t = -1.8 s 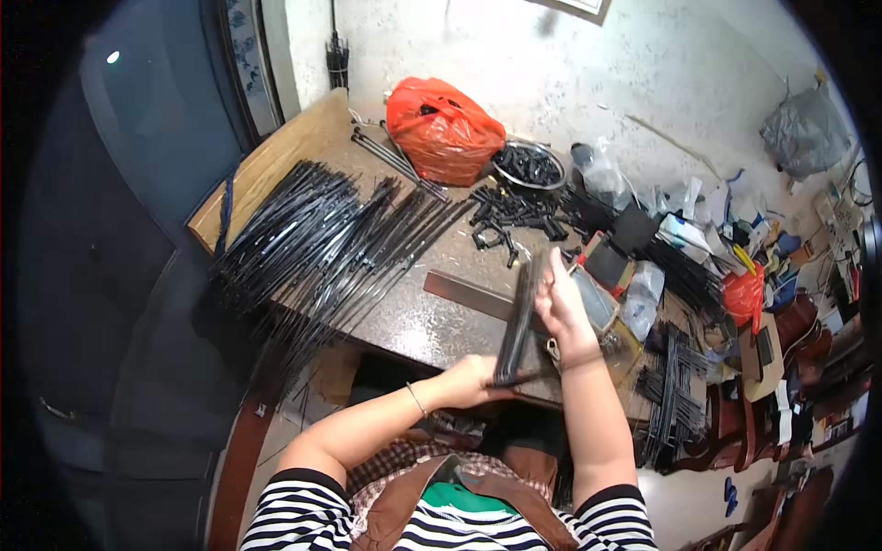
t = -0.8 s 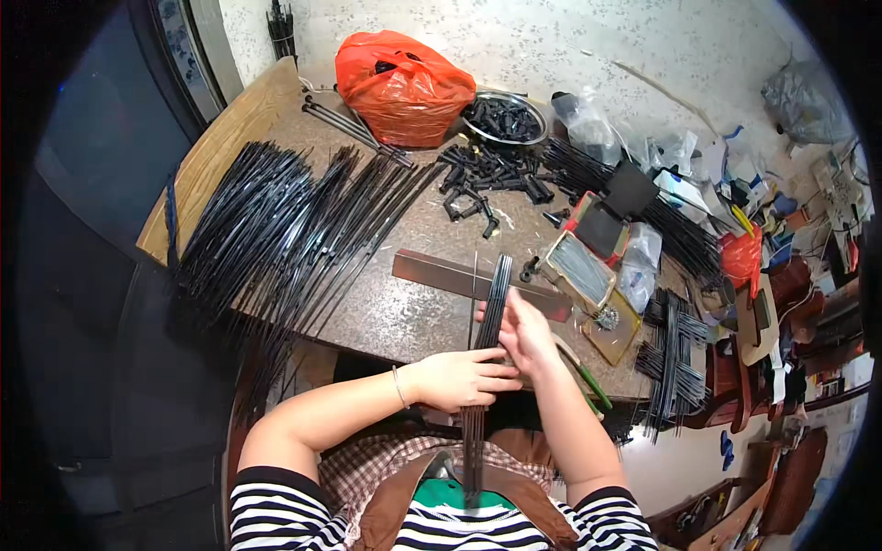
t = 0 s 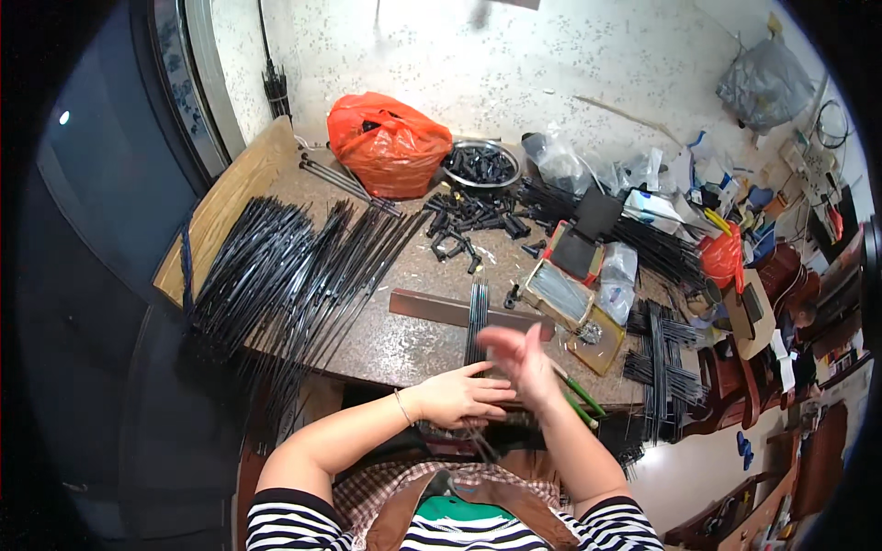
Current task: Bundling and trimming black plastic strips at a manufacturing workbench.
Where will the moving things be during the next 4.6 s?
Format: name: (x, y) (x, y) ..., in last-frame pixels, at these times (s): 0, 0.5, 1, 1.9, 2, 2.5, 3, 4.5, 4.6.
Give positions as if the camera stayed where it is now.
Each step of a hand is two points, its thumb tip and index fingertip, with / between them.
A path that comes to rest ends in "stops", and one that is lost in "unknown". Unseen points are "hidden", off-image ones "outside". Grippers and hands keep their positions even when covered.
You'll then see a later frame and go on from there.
bundle of black umbrella ribs: (475, 372) (478, 384) (469, 354) (469, 373) (469, 363) (488, 373) (490, 340) (485, 390) (484, 390)
left hand: (492, 434)/(516, 422) (488, 445)/(507, 436) (482, 417)/(509, 401) (478, 432)/(503, 425) (482, 424)/(508, 409) (508, 424)/(525, 401) (528, 413)/(546, 395) (533, 434)/(549, 411) (531, 434)/(546, 410)
right hand: (555, 339)/(498, 355) (484, 343)/(492, 342) (517, 375)/(501, 347) (488, 320)/(499, 296) (512, 313)/(523, 286) (515, 426)/(499, 400) (573, 306)/(576, 302) (572, 431)/(559, 426) (570, 433)/(556, 430)

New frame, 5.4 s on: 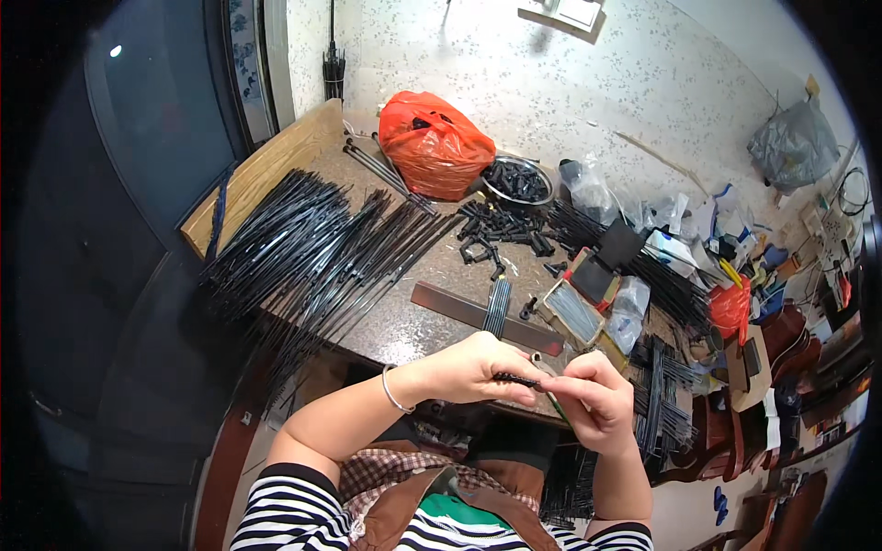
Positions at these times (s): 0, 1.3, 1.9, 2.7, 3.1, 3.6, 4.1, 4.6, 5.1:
bundle of black umbrella ribs: (496, 358) (498, 385) (489, 345) (488, 347) (485, 353) (478, 356) (479, 361) (473, 374) (484, 364)
thin metal wire: (540, 384) hidden (452, 407) (439, 410) (434, 415) (427, 422) (432, 427) hidden hidden
left hand: (540, 418)/(559, 396) (497, 410)/(519, 360) (492, 398)/(508, 348) (490, 391)/(508, 341) (485, 396)/(506, 347) (477, 393)/(501, 349) (474, 403)/(504, 357) (471, 408)/(498, 363) (485, 399)/(508, 355)
right hand: (567, 405)/(560, 390) (536, 396)/(529, 392) (565, 292)/(564, 285) (539, 296)/(536, 292) (533, 299)/(530, 293) (550, 311)/(542, 302) (529, 305)/(529, 299) (582, 294)/(584, 289) (552, 308)/(547, 301)

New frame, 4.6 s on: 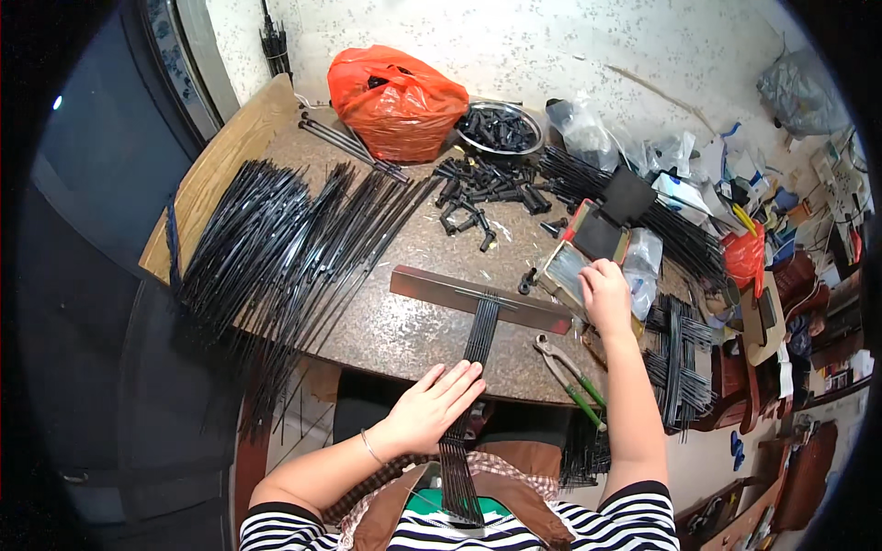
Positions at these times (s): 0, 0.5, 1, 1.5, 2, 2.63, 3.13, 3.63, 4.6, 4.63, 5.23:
bundle of black umbrella ribs: (460, 410) (473, 397) (470, 398) (465, 401) (466, 400) (469, 410) (469, 451) outside (520, 468) (522, 453) (534, 412)
thin metal wire: hidden (501, 288) (500, 292) (496, 292) (496, 290) (501, 298) (466, 409) outside hidden hidden (552, 343)
left hand: (463, 449)/(488, 397) (478, 437)/(500, 385) (474, 444)/(495, 388) (464, 443)/(493, 390) (467, 440)/(493, 389) (463, 450)/(497, 397) (479, 495)/(489, 432) outside (589, 450)/(603, 418) (588, 452)/(598, 424) (512, 215)/(515, 201)
right hand: (592, 293)/(594, 286) (554, 314)/(546, 305) (555, 323)/(547, 312) (552, 323)/(544, 312) (552, 321)/(545, 311) (543, 317)/(540, 309) (493, 522)/(466, 479) unknown

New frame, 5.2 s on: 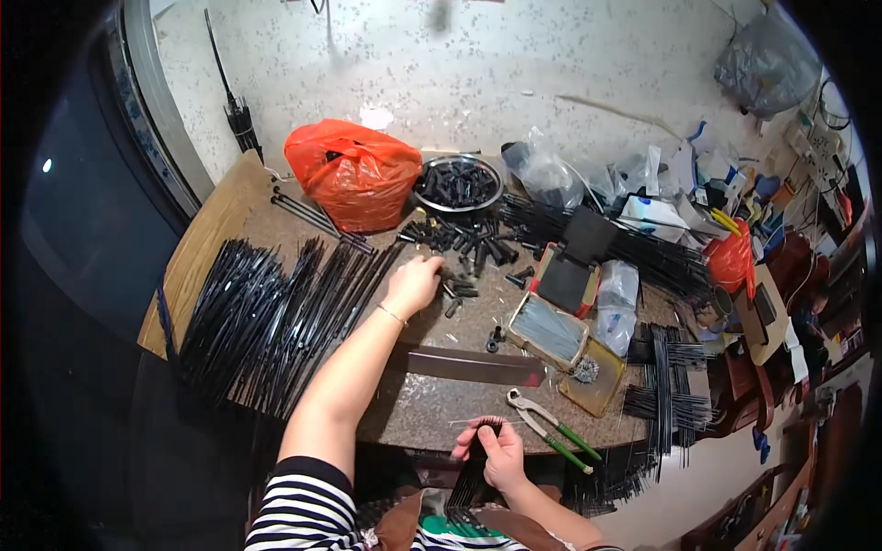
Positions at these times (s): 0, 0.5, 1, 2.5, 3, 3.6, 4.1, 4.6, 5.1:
bundle of black umbrella ribs: (467, 485) (443, 539) outside outside outside outside outside outside outside
long black plastic runner tube: hidden (412, 322) (398, 437) (376, 506) (379, 501) (384, 504) stops
thin metal wire: (482, 422) (468, 464) (462, 502) (437, 501) (441, 502) (440, 500) (438, 502) (428, 513) (431, 510)
left hand: (448, 294)/(451, 278) (432, 355)/(431, 346) (418, 456)/(410, 446) (419, 518)/(424, 501) (422, 519)/(425, 501) (431, 522)/(428, 506) (431, 521)/(430, 503) (426, 530)/(431, 516) (424, 526)/(423, 519)
right hand: (492, 442)/(481, 437) (475, 482)/(466, 474) (472, 517)/(469, 511) (437, 517)/(445, 506) (436, 519)/(446, 507) (439, 519)/(448, 506) (444, 519)/(455, 514) (441, 530)/(435, 517) (443, 526)/(430, 517)

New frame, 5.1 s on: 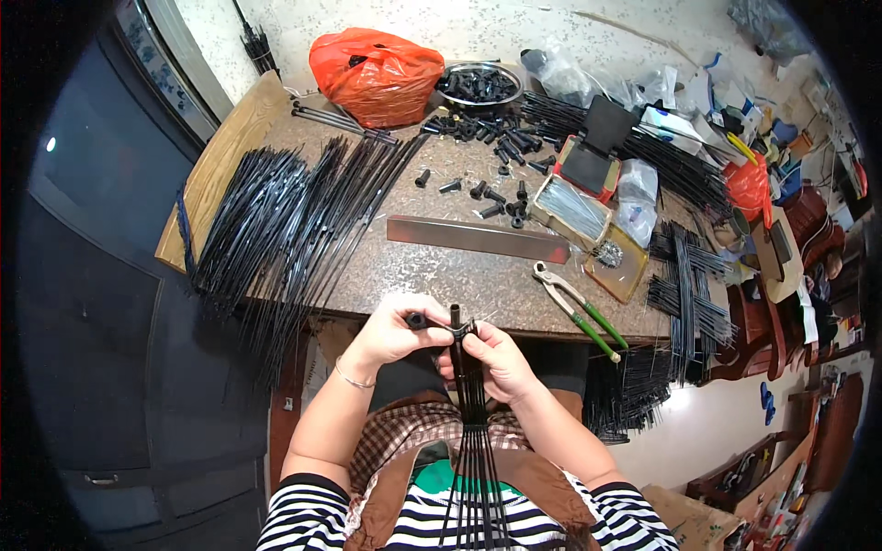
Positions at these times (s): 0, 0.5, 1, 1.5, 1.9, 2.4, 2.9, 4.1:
bundle of black umbrella ribs: (474, 420) (470, 435) (466, 442) (466, 429) (473, 450) (463, 449) (410, 440) (458, 389)
long black plastic runner tube: (416, 321) (395, 289) (454, 313) (462, 301) (458, 320) (444, 328) (439, 360) (470, 350)
thin metal wire: hidden hidden (481, 339) (481, 322) (486, 342) (474, 342) (437, 376) hidden
left hand: (458, 351)/(457, 342) (456, 324)/(475, 300) (465, 336)/(477, 314) (472, 332)/(460, 320) (471, 351)/(458, 347) (456, 360)/(449, 352) (423, 408)/(431, 380) (477, 405)/(474, 373)
right hand: (480, 348)/(464, 344) (476, 363)/(472, 366) (474, 371)/(473, 371) (476, 358)/(471, 354) (472, 379)/(476, 382) (463, 382)/(466, 383) (451, 396)/(442, 385) (477, 404)/(475, 394)

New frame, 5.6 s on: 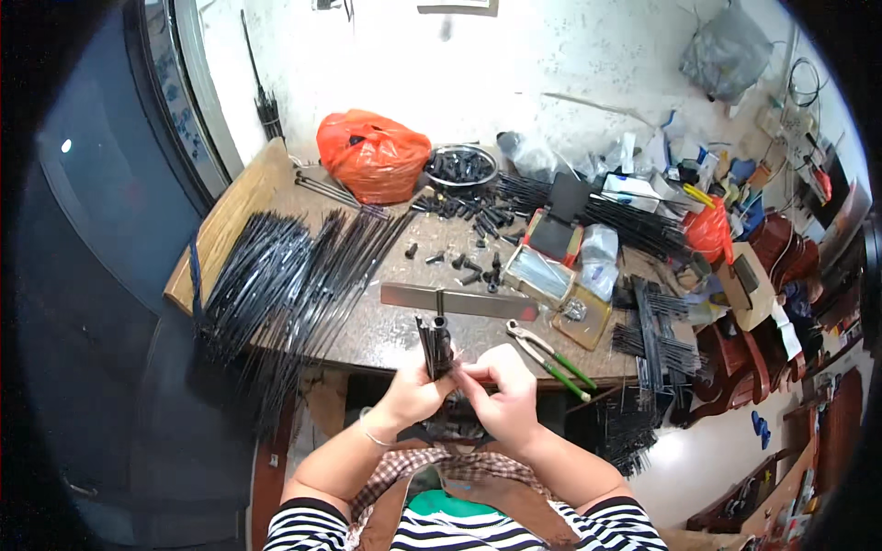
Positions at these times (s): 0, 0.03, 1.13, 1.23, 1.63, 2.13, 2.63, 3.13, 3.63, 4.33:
bundle of black umbrella ribs: (438, 361) (440, 361) (356, 353) (355, 365) (340, 362) (339, 361) (353, 351) (346, 356) (324, 357) (328, 355)
green-handled pliers: (547, 357) (547, 357) (496, 368) (486, 392) (497, 384) (486, 420) (478, 408) (484, 390) (481, 370) (504, 369)
long black plastic runner tube: (441, 337) (445, 339) (359, 326) (361, 339) (347, 334) (353, 338) (366, 325) (345, 327) (321, 340) (328, 330)
left hand: (473, 389)/(464, 372) (474, 390)/(465, 371) (437, 416)/(357, 308) (407, 443)/(384, 322) (401, 434)/(379, 346) (378, 441)/(383, 328) (415, 417)/(396, 340) (412, 393)/(390, 340) (365, 385)/(362, 354) (351, 393)/(371, 383)
right hand: (470, 393)/(476, 386) (472, 395)/(478, 388) (529, 449)/(531, 430) (516, 465)/(500, 456) (495, 435)/(485, 407) (457, 468)/(450, 443) (446, 471)/(432, 449) (440, 444)/(436, 423) (472, 464)/(461, 424) (532, 435)/(526, 416)

